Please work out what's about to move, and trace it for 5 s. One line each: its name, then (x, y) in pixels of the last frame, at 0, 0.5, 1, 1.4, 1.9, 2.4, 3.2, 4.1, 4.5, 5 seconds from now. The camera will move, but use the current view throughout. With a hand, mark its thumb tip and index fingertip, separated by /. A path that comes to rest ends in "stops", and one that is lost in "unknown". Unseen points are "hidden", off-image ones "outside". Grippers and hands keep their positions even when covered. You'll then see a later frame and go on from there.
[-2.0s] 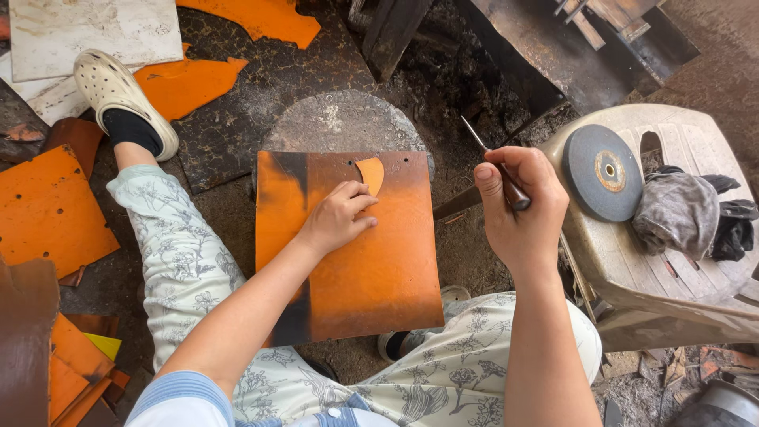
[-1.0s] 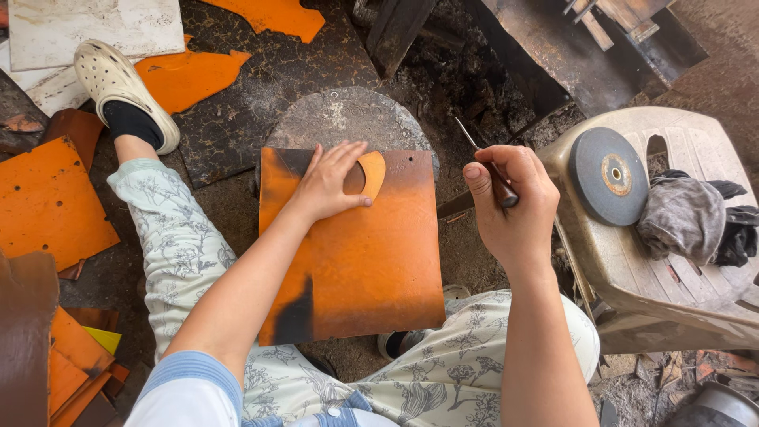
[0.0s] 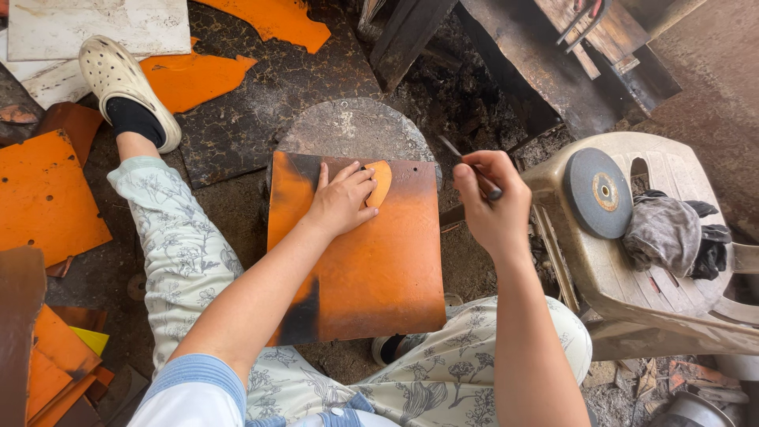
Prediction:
awl with dark wooden handle: (472, 170) (391, 149) (397, 147) (440, 147) (421, 166) (418, 203) (402, 232) (406, 214) (443, 214) (432, 196)
left hand: (373, 213)/(371, 184) (368, 212)/(369, 188) (370, 212)/(370, 189) (369, 213)/(370, 188) (372, 211)/(371, 186) (376, 211)/(373, 187) (371, 196)/(370, 181) (378, 193)/(376, 178) (374, 185)/(376, 179) (378, 201)/(388, 179)
right hand: (457, 165)/(463, 163) (392, 130)/(401, 148) (394, 132)/(404, 150) (427, 133)/(436, 149) (417, 155)/(426, 170) (411, 189)/(418, 206) (401, 221)/(404, 241) (404, 202)/(413, 220) (445, 203)/(448, 218) (429, 184)/(433, 196)

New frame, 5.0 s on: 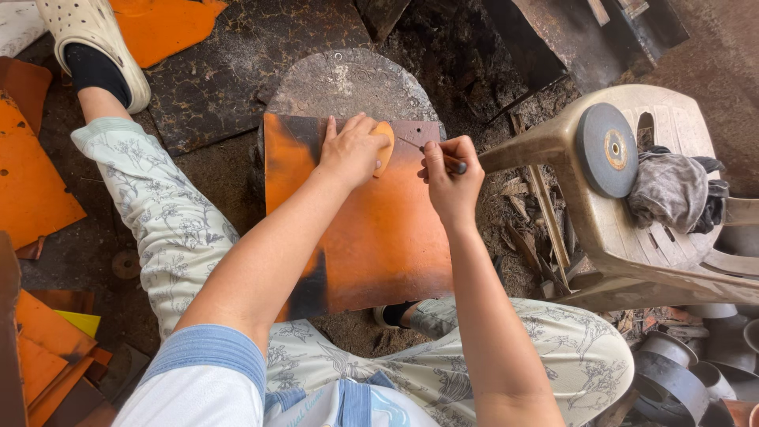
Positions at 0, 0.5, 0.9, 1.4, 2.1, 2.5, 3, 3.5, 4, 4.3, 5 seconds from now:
awl with dark wooden handle: (435, 155) (393, 148) (386, 140) (395, 154) (511, 161) (576, 150) (585, 143) (590, 142) (519, 141) (491, 150) (487, 155)
small curved orange template: (387, 145) (380, 144) (382, 141) (387, 143) (371, 144) (366, 131) (403, 145) (386, 138) (386, 138) (386, 138) (371, 133)
large orange sheet with black scorch marks: (359, 215) (359, 215) (359, 215) (359, 215) (359, 215) (359, 215) (359, 215) (359, 215) (345, 201) (330, 204) (330, 204)
left hand: (375, 165)/(384, 140) (375, 165)/(367, 89) (376, 164)/(378, 95) (372, 176)/(382, 144) (373, 175)/(371, 123) (376, 119)/(375, 87) (412, 141)/(420, 139) (346, 157)/(350, 142) (261, 187)/(258, 183) (272, 170)/(251, 149) (380, 168)/(384, 153)
right hand: (432, 143)/(436, 156) (385, 135)/(399, 154) (381, 128)/(398, 142) (393, 141)/(406, 157) (502, 152)/(503, 153) (576, 143)/(574, 143) (578, 136)/(577, 136) (580, 136)/(582, 135) (501, 133)/(494, 129) (467, 149)/(468, 144) (464, 160)/(468, 154)

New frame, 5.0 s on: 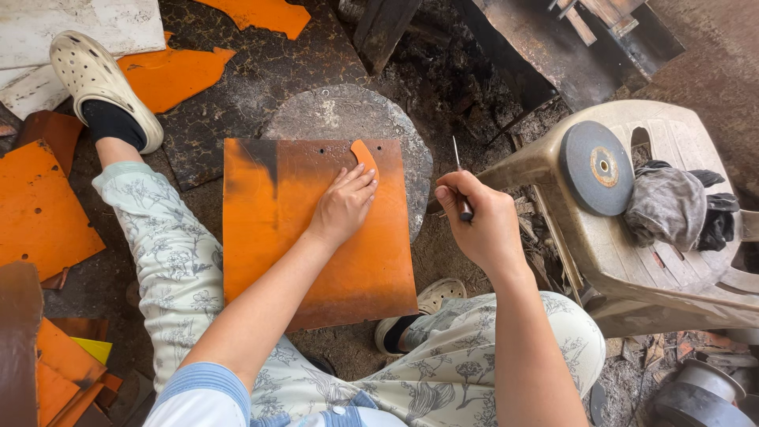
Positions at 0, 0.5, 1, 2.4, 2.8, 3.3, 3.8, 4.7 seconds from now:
awl with dark wooden handle: (460, 184) (457, 178) (454, 177) (399, 149) (392, 138) (408, 154) (408, 206) (393, 197)
small curved orange template: (368, 161) (371, 163) (369, 162) (375, 168) (380, 172) (379, 170) stops
left hand: (371, 196)/(374, 181) (375, 196)/(377, 182) (376, 191)/(378, 179) (368, 196)/(366, 168) (371, 199)/(367, 169) (369, 197)/(366, 172) (371, 199)/(366, 173) (361, 175)/(359, 167)
right hand: (438, 189)/(442, 183) (434, 185)/(439, 179) (430, 185)/(435, 178) (399, 141)/(400, 152) (388, 124)/(393, 132) (404, 144)/(416, 151) (409, 198)/(418, 209) (386, 188)/(395, 196)

